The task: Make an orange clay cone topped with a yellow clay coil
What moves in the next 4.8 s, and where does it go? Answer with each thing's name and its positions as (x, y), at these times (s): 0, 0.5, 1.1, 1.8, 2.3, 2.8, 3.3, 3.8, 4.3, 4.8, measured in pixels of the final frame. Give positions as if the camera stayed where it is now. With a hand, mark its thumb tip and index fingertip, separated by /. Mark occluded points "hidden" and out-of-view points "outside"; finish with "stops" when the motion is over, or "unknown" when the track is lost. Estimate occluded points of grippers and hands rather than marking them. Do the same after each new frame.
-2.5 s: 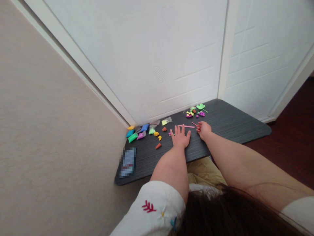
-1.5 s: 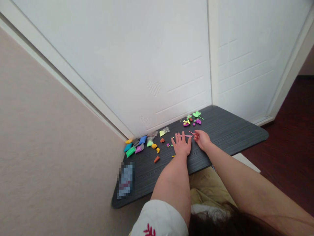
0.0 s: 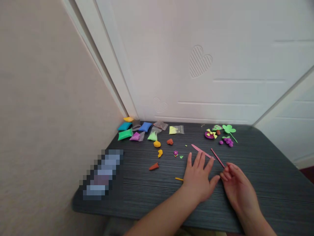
thin yellow clay strand: (187, 181) (186, 177) (186, 179) (188, 174) (187, 174) (188, 177) (188, 179) (187, 181) stops
left hand: (220, 176)/(214, 158) (218, 173)/(214, 155) (219, 178)/(213, 159) (218, 168)/(213, 151) (217, 170)/(212, 151) (220, 175)/(214, 155) (220, 179)/(214, 158) (220, 184)/(214, 161) (219, 185)/(214, 161) (222, 184)/(215, 162)

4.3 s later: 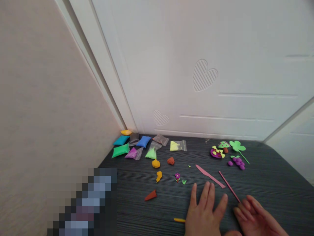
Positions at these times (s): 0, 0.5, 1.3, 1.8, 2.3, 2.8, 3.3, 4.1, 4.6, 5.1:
thin pink sculpting stick: (235, 193) (236, 197) (238, 199) (237, 198) (236, 197) stops
thin yellow clay strand: (193, 222) (195, 227) (198, 226) (197, 232) (197, 234) outside outside stops
left hand: (238, 235)/(227, 195) outside/(229, 196) (204, 189)/(195, 165) (221, 212)/(211, 183) (221, 213)/(213, 185) unknown

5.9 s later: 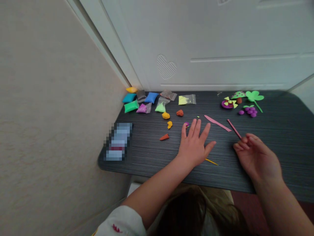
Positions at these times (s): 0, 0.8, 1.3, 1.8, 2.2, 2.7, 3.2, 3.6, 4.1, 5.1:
thin yellow clay strand: hidden (200, 153) (197, 156) (199, 160) (200, 166) (199, 153) (200, 153) (200, 152) (202, 152) (201, 149)
right hand: (249, 139)/(249, 136) (249, 138)/(248, 135) (244, 137)/(244, 135) (239, 139)/(240, 137) (238, 140)/(239, 138) (238, 139)/(238, 137) (237, 140)/(238, 138) (237, 141)/(237, 138) (240, 138)/(235, 137) (239, 140)/(234, 134)

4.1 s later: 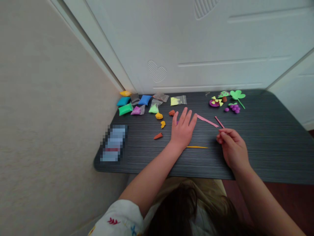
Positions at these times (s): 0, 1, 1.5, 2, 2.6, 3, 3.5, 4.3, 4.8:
thin yellow clay strand: (191, 147) (191, 144) (193, 149) (193, 149) (193, 152) (189, 150) (188, 151) stops
left hand: (190, 124)/(197, 115) (193, 119)/(199, 112) (191, 125)/(198, 116) (192, 124)/(199, 115) (180, 148)/(179, 143) (176, 151)/(177, 152) (151, 140)/(154, 134) stops
right hand: (223, 132)/(219, 131) (222, 133)/(218, 129) (222, 134)/(218, 129) (221, 134)/(217, 129) (210, 144)/(207, 138) (196, 152)/(195, 152) (185, 135)/(187, 136) (178, 135)/(184, 138) (173, 130)/(180, 132)

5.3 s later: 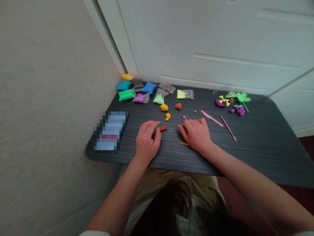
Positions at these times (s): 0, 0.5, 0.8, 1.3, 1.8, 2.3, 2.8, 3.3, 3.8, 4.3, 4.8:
right hand: (179, 129)/(184, 130) (177, 133)/(183, 130) (179, 125)/(184, 124) (183, 133)/(189, 135) (183, 136)/(188, 132) (184, 135)/(188, 131) (183, 137)/(189, 135) (183, 138)/(189, 138) (182, 138)/(189, 139) (183, 137)/(190, 138) (184, 136)/(188, 138)

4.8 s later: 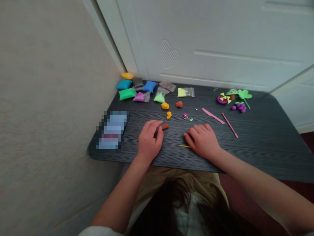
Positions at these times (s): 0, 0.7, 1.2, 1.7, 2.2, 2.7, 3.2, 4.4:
thin yellow clay strand: (196, 148) (201, 142) (200, 142) (201, 142) (197, 141) (197, 141) (197, 141) (197, 137)
left hand: (160, 129)/(163, 123) (166, 131)/(169, 125) (185, 140)/(187, 139) (187, 140)/(188, 138) (182, 136)/(185, 130) (180, 137)/(184, 131) (175, 136)/(179, 132) (178, 136)/(180, 129)
right hand: (186, 134)/(190, 137) (211, 148)/(208, 142) (213, 146)/(210, 145) (215, 141)/(213, 139) (201, 116)/(200, 116) (195, 119)/(196, 118) (192, 112)/(191, 114) (193, 112)/(193, 115)

